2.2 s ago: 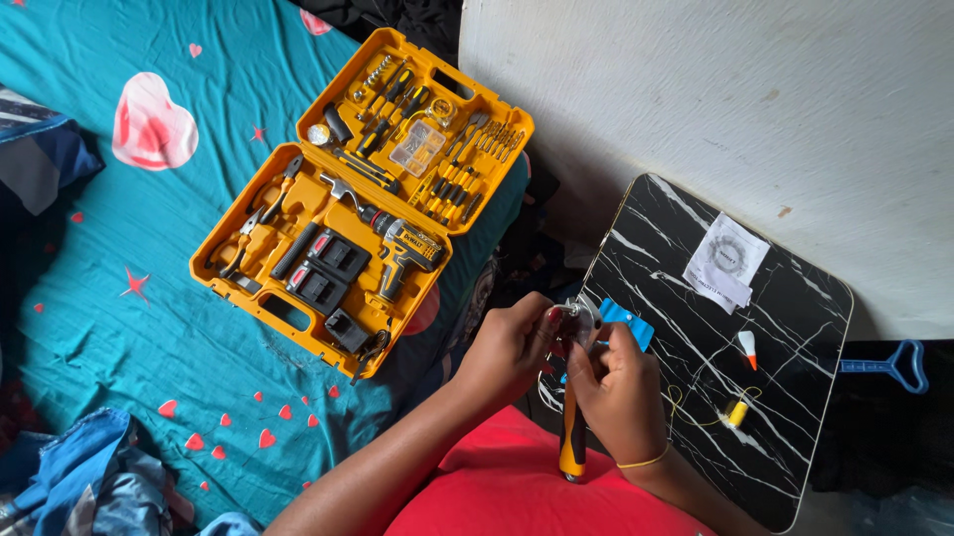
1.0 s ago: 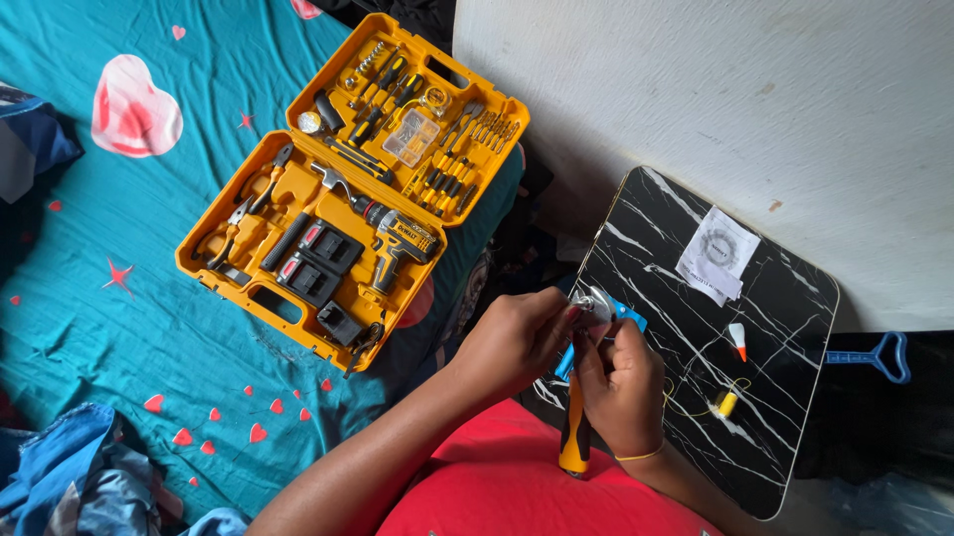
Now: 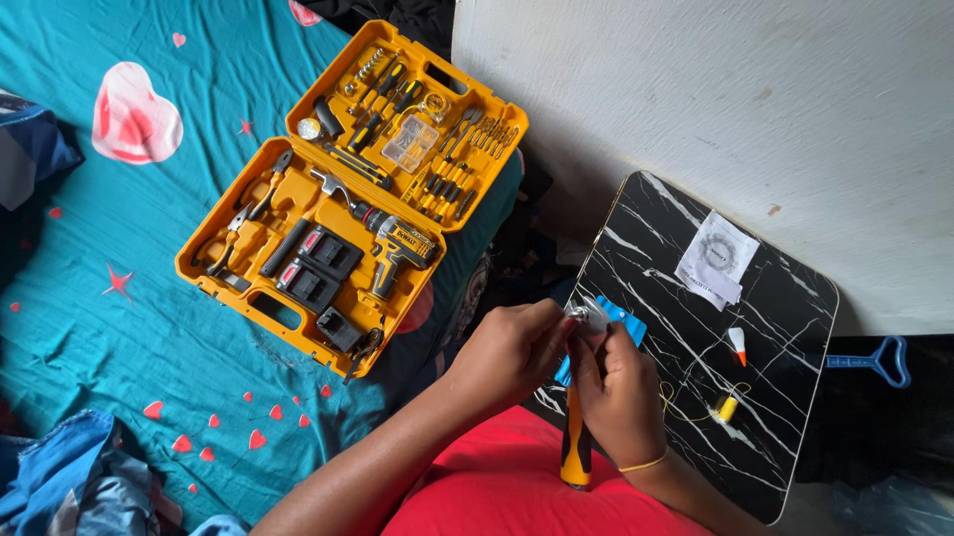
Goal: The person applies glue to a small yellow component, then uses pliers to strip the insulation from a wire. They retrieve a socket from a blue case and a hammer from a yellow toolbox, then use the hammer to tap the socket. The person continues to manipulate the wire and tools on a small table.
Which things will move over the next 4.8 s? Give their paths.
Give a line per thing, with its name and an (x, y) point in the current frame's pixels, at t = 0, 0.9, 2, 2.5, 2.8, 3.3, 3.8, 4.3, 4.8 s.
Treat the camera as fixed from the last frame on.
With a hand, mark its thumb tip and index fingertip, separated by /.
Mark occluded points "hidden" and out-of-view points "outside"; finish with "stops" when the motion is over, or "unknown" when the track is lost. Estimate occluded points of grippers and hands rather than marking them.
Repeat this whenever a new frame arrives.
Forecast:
adjustable wrench with yellow and black handle: (577, 393) (585, 385) (585, 381) (638, 379) (612, 377) (562, 373) stops
metal hex key with socket on its end: (571, 316) (573, 311) (569, 309) (515, 307) (500, 285) (505, 304) stops
left hand: (574, 327)/(550, 335) (576, 322)/(559, 329) (559, 314)/(559, 345) (501, 307)/(511, 337) (498, 299)/(505, 321) (547, 334)/(536, 297) (550, 330)/(546, 281) (558, 335)/(545, 279) (546, 329)/(540, 277)
right hand: (575, 341)/(582, 346) (608, 351)/(578, 398) (604, 357)/(568, 396) (671, 350)/(636, 401) (638, 345)/(610, 398) (590, 345)/(552, 388) (587, 351)/(544, 383) (585, 350)/(547, 391) (583, 348)/(545, 383)

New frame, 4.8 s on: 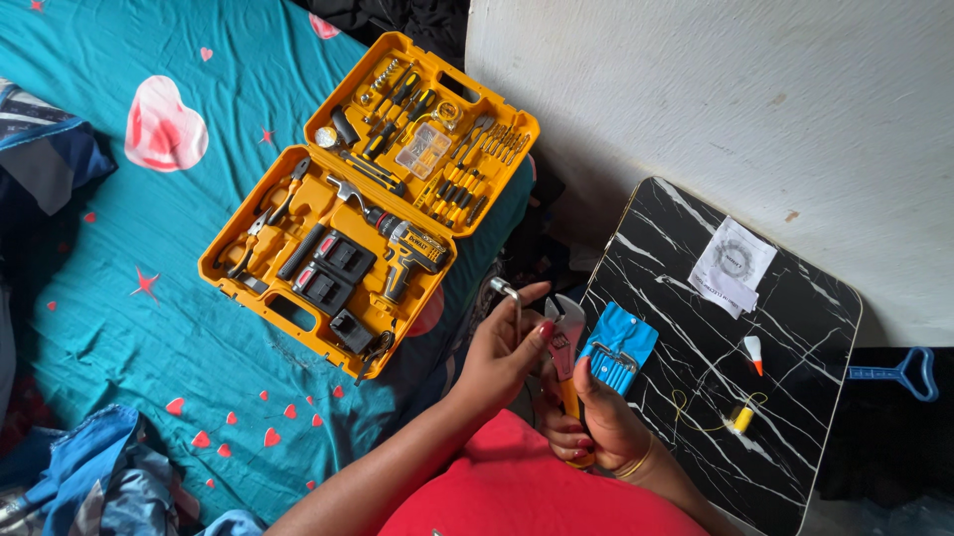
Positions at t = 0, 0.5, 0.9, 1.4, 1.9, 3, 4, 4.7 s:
adjustable wrench with yellow and black handle: (566, 381) (568, 382) (570, 383) (568, 380) (567, 377) (508, 361) (247, 262) (226, 251)
metal hex key with socket on its end: (517, 313) (512, 311) (520, 311) (523, 313) (517, 312) (455, 305) (203, 272) (214, 271)
left hand: (553, 339)/(546, 287) (558, 342)/(548, 286) (558, 340)/(555, 291) (559, 339)/(554, 290) (548, 333)/(545, 289) (491, 315)/(484, 279) (232, 280)/(215, 267) (234, 279)/(225, 271)
right hand: (589, 357)/(552, 392) (589, 361)/(554, 396) (593, 363)/(542, 388) (591, 360)/(551, 392) (589, 354)/(556, 394) (528, 333)/(511, 377) (276, 265)/(280, 270) (257, 237)/(261, 229)

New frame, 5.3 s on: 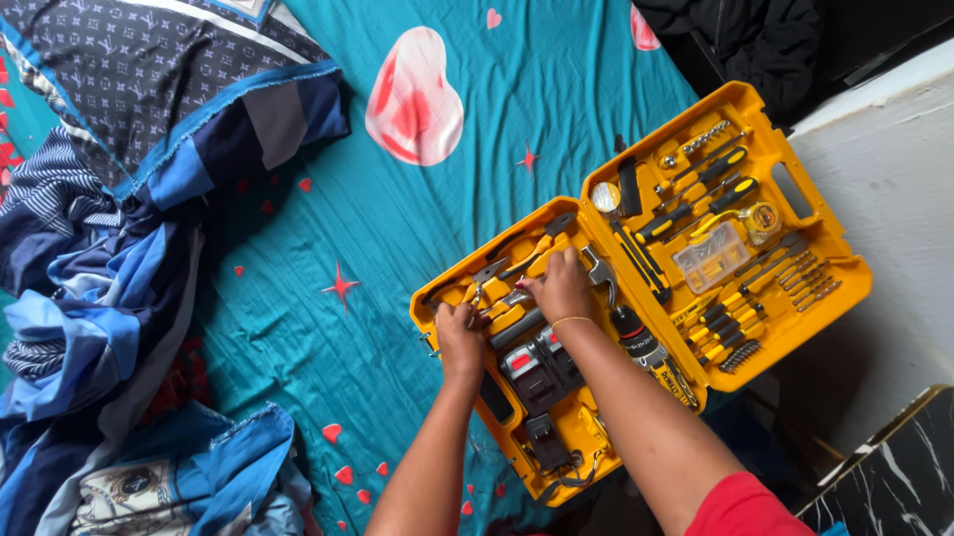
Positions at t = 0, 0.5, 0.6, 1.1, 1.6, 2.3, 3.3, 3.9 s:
adjustable wrench with yellow and black handle: (501, 308) (520, 308) (520, 308) (520, 308) (520, 308) (520, 308) (520, 308) hidden
metal hex key with socket on its end: (462, 310) (483, 325) (542, 362) outside outside outside outside outside
left hand: (480, 316)/(472, 311) (513, 343)/(498, 343) (556, 378)/(549, 379) outside outside outside outside outside
right hand: (519, 283)/(547, 271) (602, 306)/(610, 318) (620, 366)/(617, 372) outside/(751, 535) outside outside outside outside

